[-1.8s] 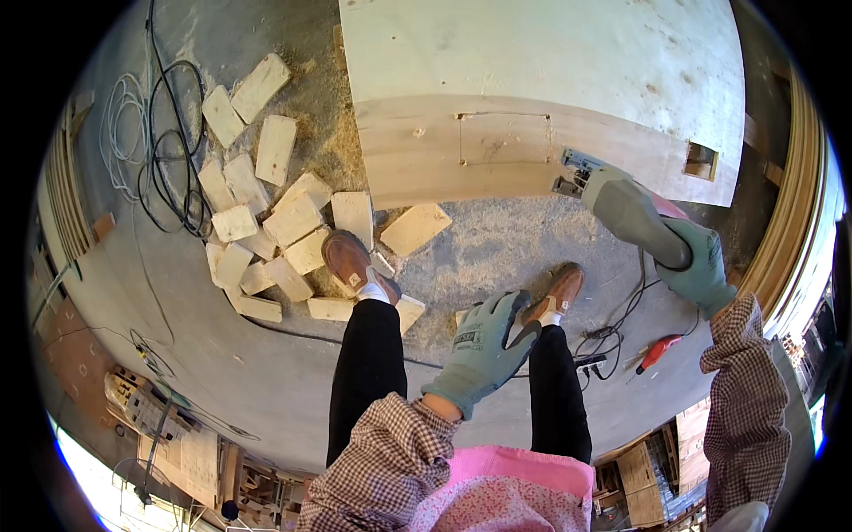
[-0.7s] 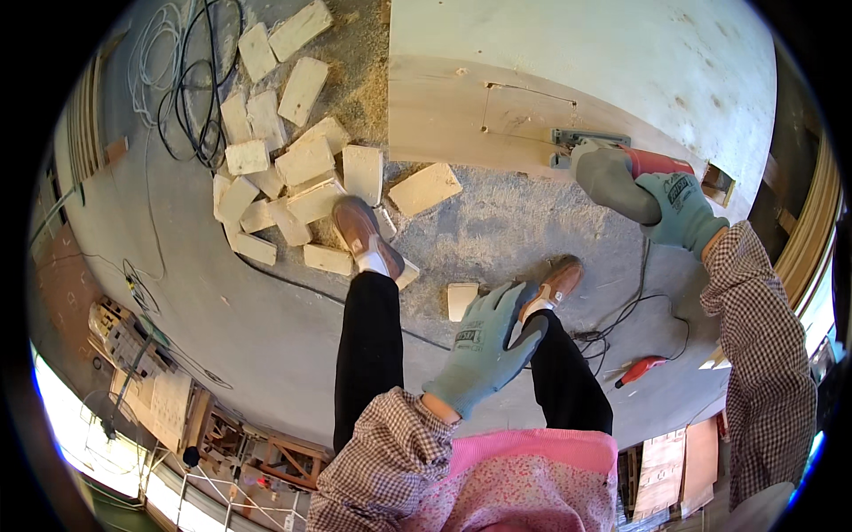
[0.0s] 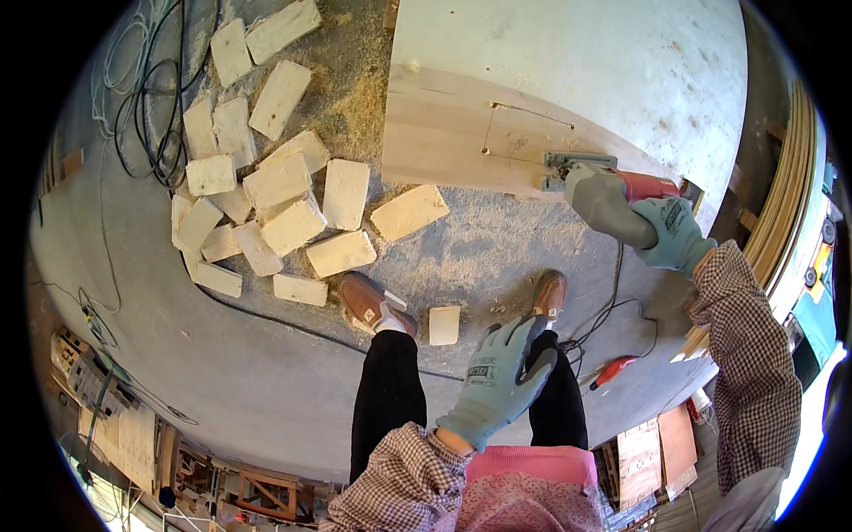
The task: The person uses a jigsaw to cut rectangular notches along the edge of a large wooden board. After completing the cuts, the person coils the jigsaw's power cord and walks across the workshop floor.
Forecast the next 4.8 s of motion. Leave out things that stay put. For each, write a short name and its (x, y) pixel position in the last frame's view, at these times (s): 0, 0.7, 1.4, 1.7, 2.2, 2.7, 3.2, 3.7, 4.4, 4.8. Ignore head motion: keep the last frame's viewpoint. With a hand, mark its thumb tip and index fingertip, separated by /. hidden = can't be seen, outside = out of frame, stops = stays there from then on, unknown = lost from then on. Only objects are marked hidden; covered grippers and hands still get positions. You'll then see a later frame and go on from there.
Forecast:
red and grey jigsaw: (610, 198) (598, 197) (584, 192) (577, 190) (566, 186) (554, 184) (544, 183) (532, 179) (507, 210) (497, 209)
right hand: (639, 243)/(635, 218) (625, 245)/(621, 217) (612, 240)/(610, 215) (609, 236)/(606, 213) (600, 235)/(596, 209) (589, 234)/(586, 207) (579, 230)/(576, 199) (567, 224)/(566, 198) (522, 222)/(525, 219) (520, 212)/(520, 211)

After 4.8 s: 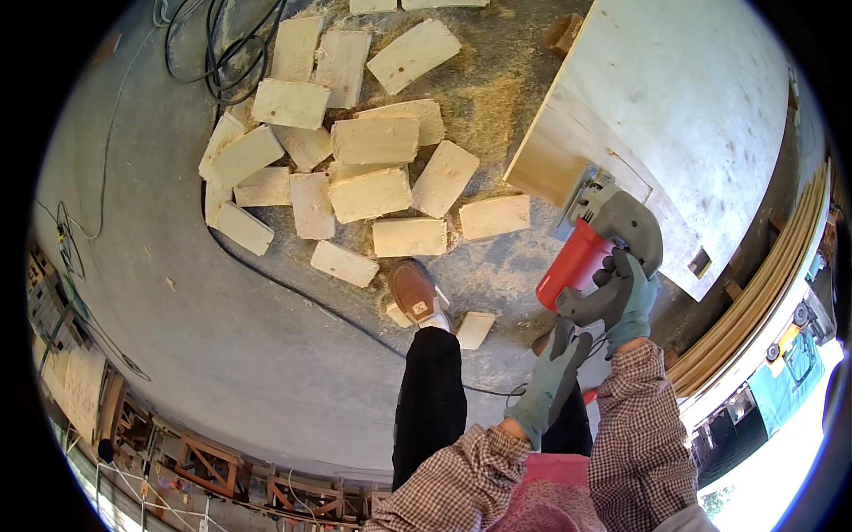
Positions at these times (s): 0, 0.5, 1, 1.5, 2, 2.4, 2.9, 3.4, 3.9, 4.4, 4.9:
red and grey jigsaw: (603, 243) (608, 234) (618, 227) (615, 229) (617, 221) (624, 216) (627, 214) (638, 218) (687, 378) (637, 462) (627, 453)
left hand: (586, 341)/(577, 320) (584, 334)/(581, 312) (590, 331)/(582, 309) (592, 330)/(582, 308) (594, 324)/(581, 298) (592, 325)/(583, 302) (581, 336)/(574, 311) (570, 342)/(563, 321) (526, 431)/(531, 411) outside outside
right hand: (624, 252)/(618, 249) (631, 238)/(627, 234) (640, 230)/(635, 227) (637, 231)/(634, 226) (642, 228)/(638, 221) (649, 216)/(644, 212) (647, 208)/(641, 203) (648, 216)/(640, 216) (687, 390)/(691, 379) (642, 462)/(645, 455) (628, 458)/(627, 453)

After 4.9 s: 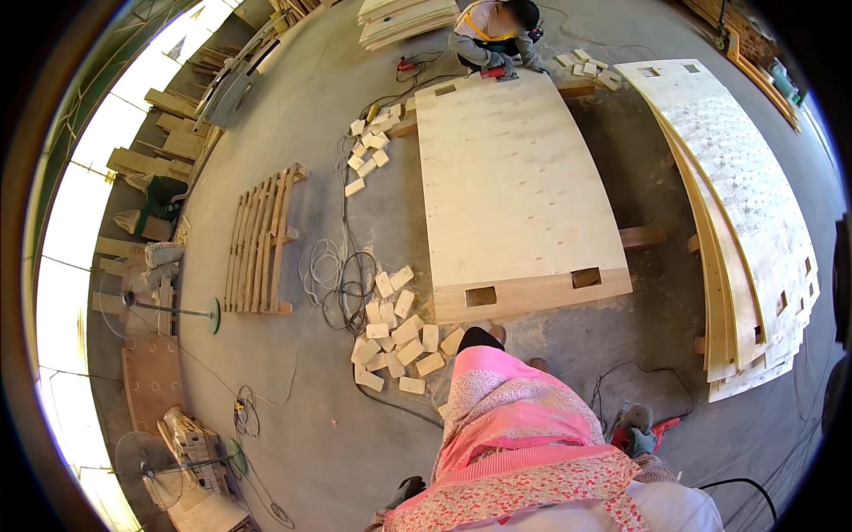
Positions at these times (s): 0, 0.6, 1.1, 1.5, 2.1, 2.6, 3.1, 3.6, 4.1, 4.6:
red and grey jigsaw: (631, 426) (631, 410) (646, 405) (638, 390) (631, 425) (624, 452) outside (571, 515) (674, 504) (665, 482)
left hand: (415, 485)/(419, 479) (414, 419)/(417, 416) (403, 430)/(408, 428) (425, 439)/(432, 440) (422, 419)/(427, 419) (407, 377)/(414, 379) (439, 357)/(443, 359) (459, 371)/(458, 371) (626, 471)/(639, 453) (657, 473)/(658, 462)
right hand: (633, 428)/(637, 427) (631, 418)/(635, 416) (645, 412)/(650, 409) (646, 402)/(653, 396) (617, 425)/(623, 420) (619, 438)/(624, 435) (579, 520)/(580, 522) (576, 517)/(580, 519) outside (690, 503)/(683, 491)

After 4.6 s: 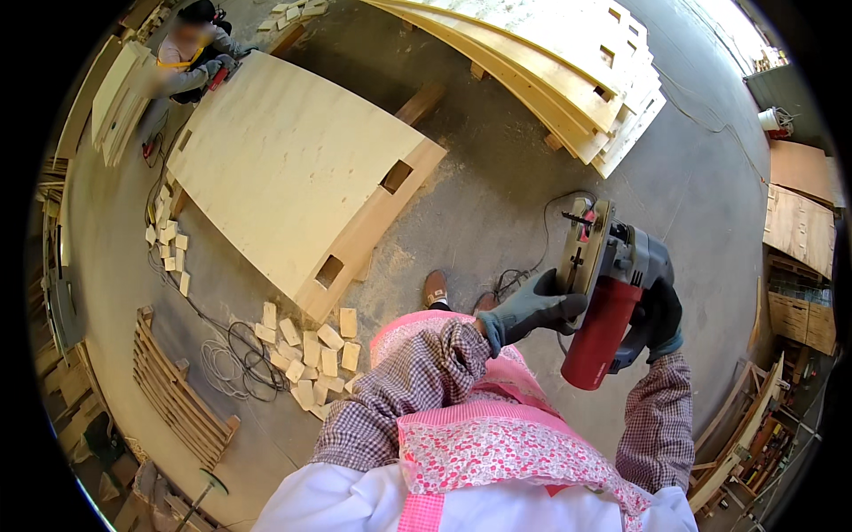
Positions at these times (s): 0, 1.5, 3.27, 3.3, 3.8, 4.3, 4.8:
red and grey jigsaw: (612, 293) (541, 249) (530, 254) (530, 256) (531, 261) (525, 257) (525, 257)
left hand: (584, 301)/(582, 283) (536, 230)/(551, 245) (474, 314)/(479, 316) (475, 314)/(479, 316) (471, 294)/(488, 307) (471, 296)/(488, 307) (434, 304)/(457, 311)
right hand: (663, 285)/(644, 280) (544, 280)/(543, 257) (542, 263)/(545, 266) (543, 265)/(545, 268) (547, 276)/(546, 276) (534, 274)/(530, 276) (533, 309)/(538, 306)

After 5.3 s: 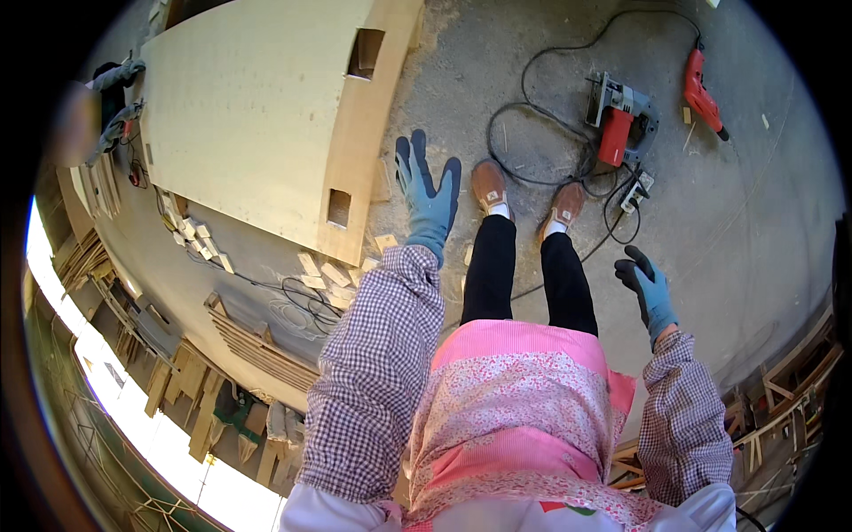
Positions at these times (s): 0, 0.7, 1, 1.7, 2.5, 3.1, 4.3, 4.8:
left hand: (456, 170)/(421, 141) (147, 218)/(268, 45) unknown
right hand: (632, 263)/(628, 248) (832, 294)/(808, 219) unknown

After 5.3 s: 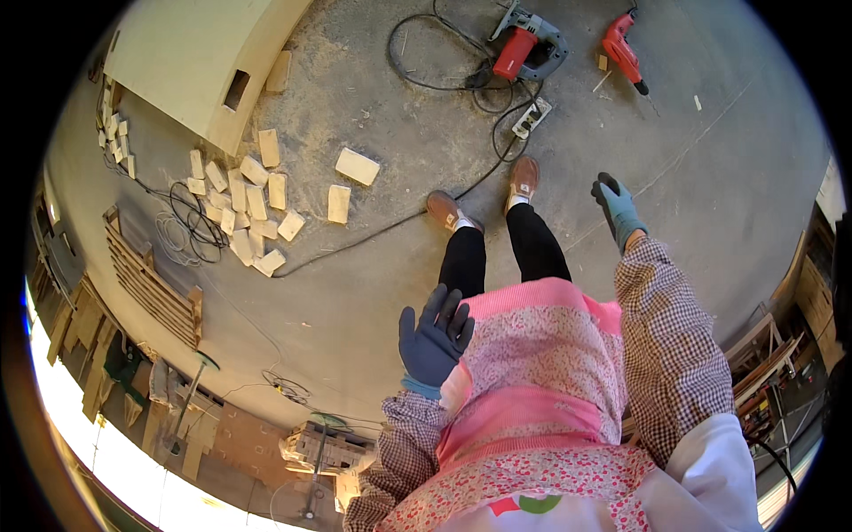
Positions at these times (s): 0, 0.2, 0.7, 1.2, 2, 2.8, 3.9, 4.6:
white power strip: (531, 117) (531, 117) (524, 123) (454, 217) (397, 373) (281, 422) (286, 481) (272, 463)
black jigsaw power cord: (453, 73) (453, 73) (453, 73) (431, 123) (411, 201) (365, 205) (375, 288) (580, 224)
left hand: (407, 313)/(441, 291) (438, 302)/(473, 288) (461, 297)/(500, 285) (479, 297)/(489, 276) (353, 377)/(390, 342) (250, 433)/(234, 389) (307, 525)/(251, 443) (258, 483)/(224, 436)
right hand: (595, 185)/(600, 176) (544, 151)/(553, 153) (529, 129)/(523, 128) (508, 261)/(492, 261) (476, 350)/(483, 328) (821, 272)/(785, 283) (428, 456)/(388, 447) (685, 224)/(669, 193)

